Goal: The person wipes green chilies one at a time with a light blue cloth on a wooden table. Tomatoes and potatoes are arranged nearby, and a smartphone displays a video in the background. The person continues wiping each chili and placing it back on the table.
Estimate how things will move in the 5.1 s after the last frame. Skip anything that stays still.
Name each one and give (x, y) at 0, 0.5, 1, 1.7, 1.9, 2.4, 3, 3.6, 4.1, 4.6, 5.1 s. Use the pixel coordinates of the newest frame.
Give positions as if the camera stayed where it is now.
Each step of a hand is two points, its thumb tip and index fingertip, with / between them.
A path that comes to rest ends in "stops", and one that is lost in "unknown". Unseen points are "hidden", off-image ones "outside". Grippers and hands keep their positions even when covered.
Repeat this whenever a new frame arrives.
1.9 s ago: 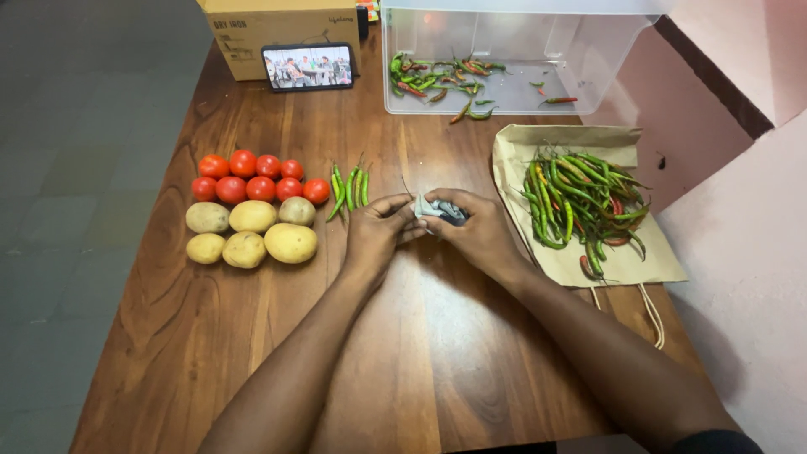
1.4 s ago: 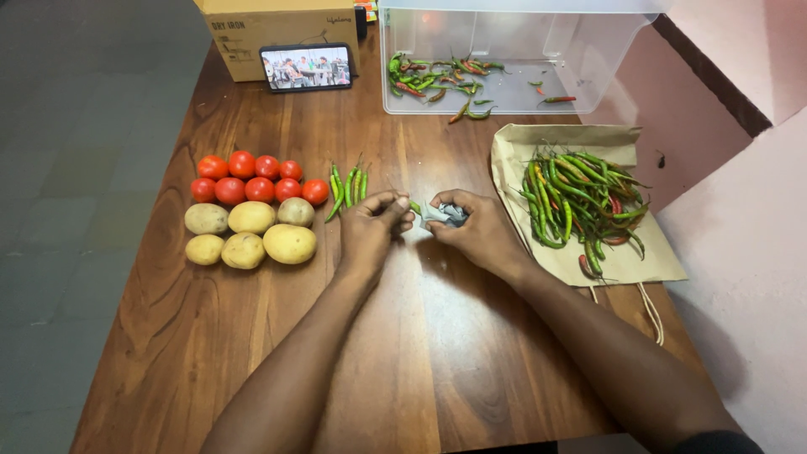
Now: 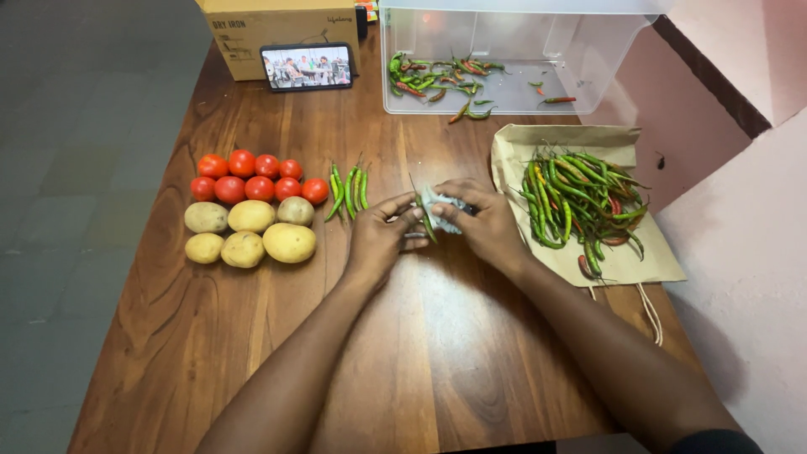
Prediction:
light blue cloth: (443, 211) (429, 223) (430, 220) (433, 208) (432, 209) (419, 217) (416, 219) (414, 217) (425, 217) stops
green chili: (426, 219) (411, 209) (426, 225) (424, 223) (421, 220) (415, 213) (408, 205) (413, 216) (419, 225) (427, 228) (428, 231)
left hand: (417, 211)/(422, 196) (400, 200)/(407, 197) (406, 205)/(414, 201) (410, 206)/(416, 202) (406, 205)/(412, 202) (400, 202)/(409, 200) (401, 207)/(408, 198) (401, 206)/(408, 195) (406, 206)/(412, 199) stops
right hand: (437, 210)/(436, 192) (430, 224)/(426, 210) (431, 218)/(427, 205) (446, 215)/(432, 198) (445, 211)/(432, 194) (436, 227)/(426, 215) (435, 233)/(411, 217) (425, 226)/(419, 211) (437, 219)/(420, 199) (436, 221)/(421, 201) (428, 221)/(423, 199)

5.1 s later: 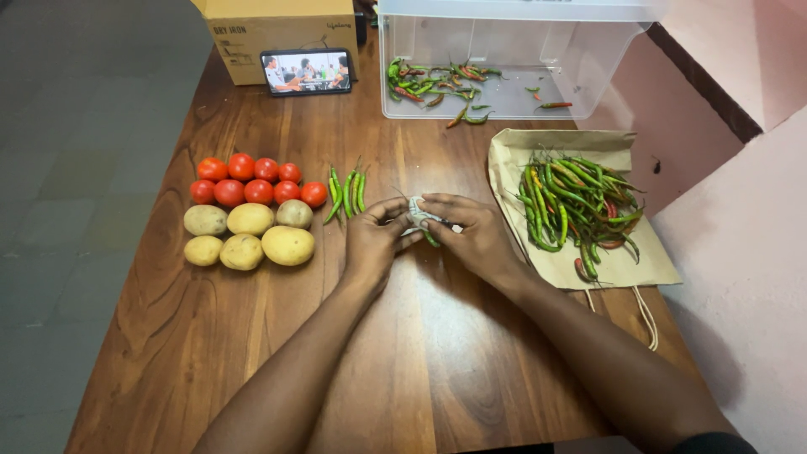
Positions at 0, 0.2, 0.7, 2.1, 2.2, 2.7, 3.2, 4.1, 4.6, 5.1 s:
green chili: (426, 233) (406, 203) (406, 204) (379, 198) (378, 200) (374, 206) (371, 211) (369, 199) (368, 193) (368, 193)
left hand: (407, 212)/(412, 201) (399, 205)/(402, 193) (401, 204)/(403, 193) (372, 170)/(370, 160) (377, 170)/(374, 164) (365, 161)/(367, 165) (361, 162)/(362, 164) (401, 174)/(400, 172) (542, 150)/(544, 155) (550, 146)/(544, 139)
right hand: (427, 223)/(421, 201) (425, 227)/(417, 206) (428, 231)/(419, 214) (432, 224)/(425, 206) (432, 223)/(425, 206) (435, 222)/(429, 205) (435, 222)/(429, 205) (433, 224)/(427, 205) (430, 241)/(421, 213) (436, 217)/(429, 200)

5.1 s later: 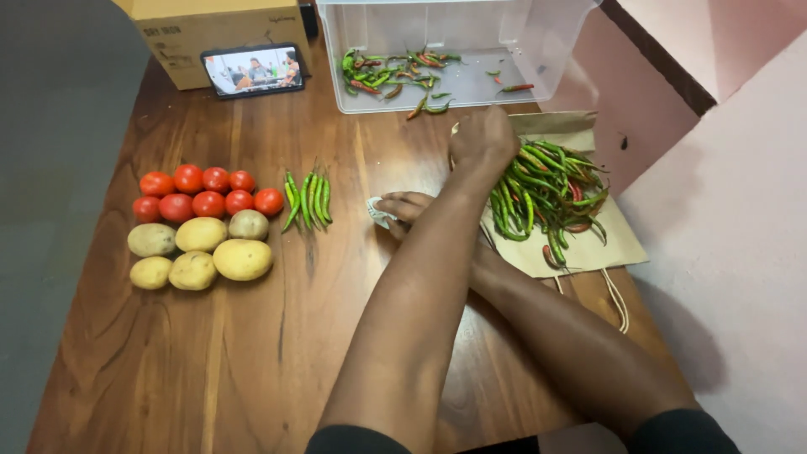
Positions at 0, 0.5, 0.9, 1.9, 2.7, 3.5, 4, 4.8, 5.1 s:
light blue cloth: (380, 212) (373, 213) (372, 208) (365, 220) (380, 228) (394, 223) (394, 220) (390, 220) (387, 227)
long green chili: hidden (520, 150) (528, 117) (375, 232) (375, 242) (387, 229) (385, 225) (385, 225) (378, 234)
left hand: (504, 136)/(498, 129) (529, 119)/(514, 122) (528, 70)/(520, 74) (352, 213)/(353, 202) (360, 216)/(362, 206) (377, 320)/(380, 308) (427, 345)/(438, 328) (359, 202)/(350, 181) (370, 220)/(368, 198)
right hand: (390, 219)/(380, 203) (393, 230)/(380, 206) (386, 232)/(387, 214) (376, 231)/(365, 209) (376, 225)/(371, 208) (386, 221)/(382, 205) (388, 216)/(384, 201) (388, 215)/(382, 198) (384, 220)/(377, 207)

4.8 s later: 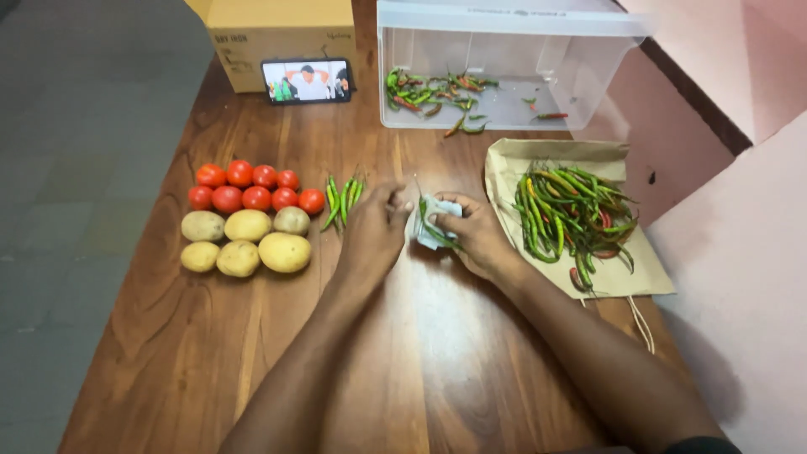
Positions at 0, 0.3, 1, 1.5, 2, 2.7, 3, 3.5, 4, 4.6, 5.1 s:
light blue cloth: (435, 222) (431, 228) (432, 231) (432, 231) (433, 235) (430, 236) (431, 238) (433, 215) (430, 227) (437, 227) (438, 235)
long green chili: (430, 226) (423, 234) (430, 236) (434, 239) (437, 245) (405, 211) (363, 205) (409, 234) (402, 243) (422, 242) (423, 254)
left hand: (413, 200)/(406, 181) (419, 219)/(417, 199) (419, 208)/(422, 199) (422, 212)/(423, 198) (420, 214)/(425, 208) (390, 190)/(394, 186) (348, 177)/(356, 165) (406, 199)/(408, 190) (420, 211)/(424, 199) (403, 204)/(403, 183) (425, 216)/(429, 207)
right hand: (434, 216)/(429, 201) (429, 221)/(423, 209) (438, 218)/(426, 208) (436, 211)/(421, 211) (426, 226)/(418, 224) (418, 233)/(412, 230) (425, 235)/(418, 228) (436, 206)/(426, 194) (434, 215)/(416, 206) (425, 216)/(420, 215) (421, 228)/(412, 217)

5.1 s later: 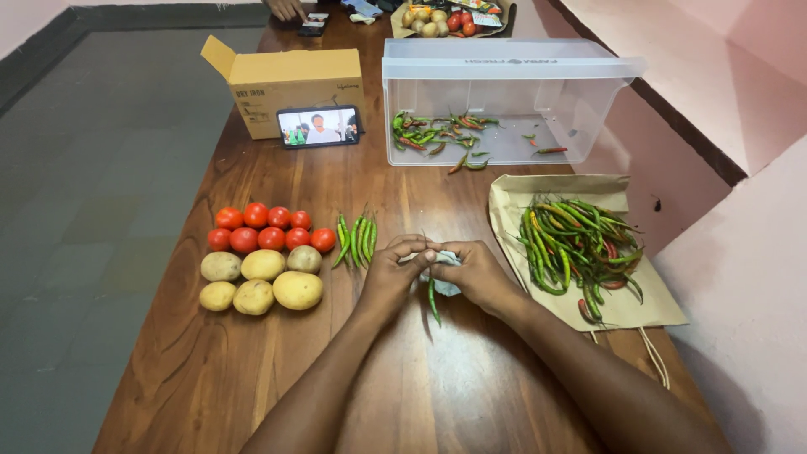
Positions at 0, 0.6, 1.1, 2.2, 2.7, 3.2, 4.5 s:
light blue cloth: (445, 274) (442, 279) (446, 277) (439, 271) (434, 268) stops
long green chili: (431, 293) (426, 267) (386, 245) (420, 260) (416, 255) (411, 250) (407, 246)
left hand: (432, 255)/(436, 247) (408, 237)/(415, 238) (354, 217)/(364, 215) (422, 250)/(422, 253) (425, 249)/(424, 250) (404, 230)/(401, 233) (390, 224)/(387, 223)
right hand: (428, 267)/(420, 256) (423, 279)/(431, 286) (432, 269)/(428, 273) (427, 273)/(422, 254) (429, 275)/(426, 254) (425, 276)/(421, 256) (423, 271)/(422, 248)

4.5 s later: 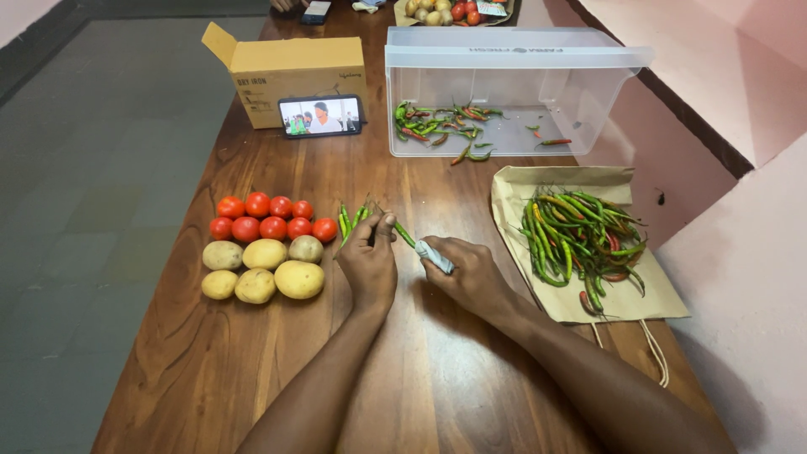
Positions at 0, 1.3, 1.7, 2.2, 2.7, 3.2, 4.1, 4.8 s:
long green chili: (409, 238) (441, 283) (454, 283) (419, 245) (420, 235) (413, 240) (427, 269) (440, 272)
left hand: (391, 216)/(389, 215) (432, 248)/(430, 237) (427, 245)/(432, 240) (403, 226)/(403, 225) (404, 223)/(407, 210) (398, 223)/(403, 215) (431, 247)/(429, 228) (417, 239)/(421, 233)
right hand: (425, 263)/(424, 240) (437, 255)/(425, 249) (438, 250)/(427, 253) (427, 264)/(423, 270) (429, 257)/(428, 272) (424, 262)/(426, 276) (443, 246)/(424, 244) (430, 261)/(426, 265)

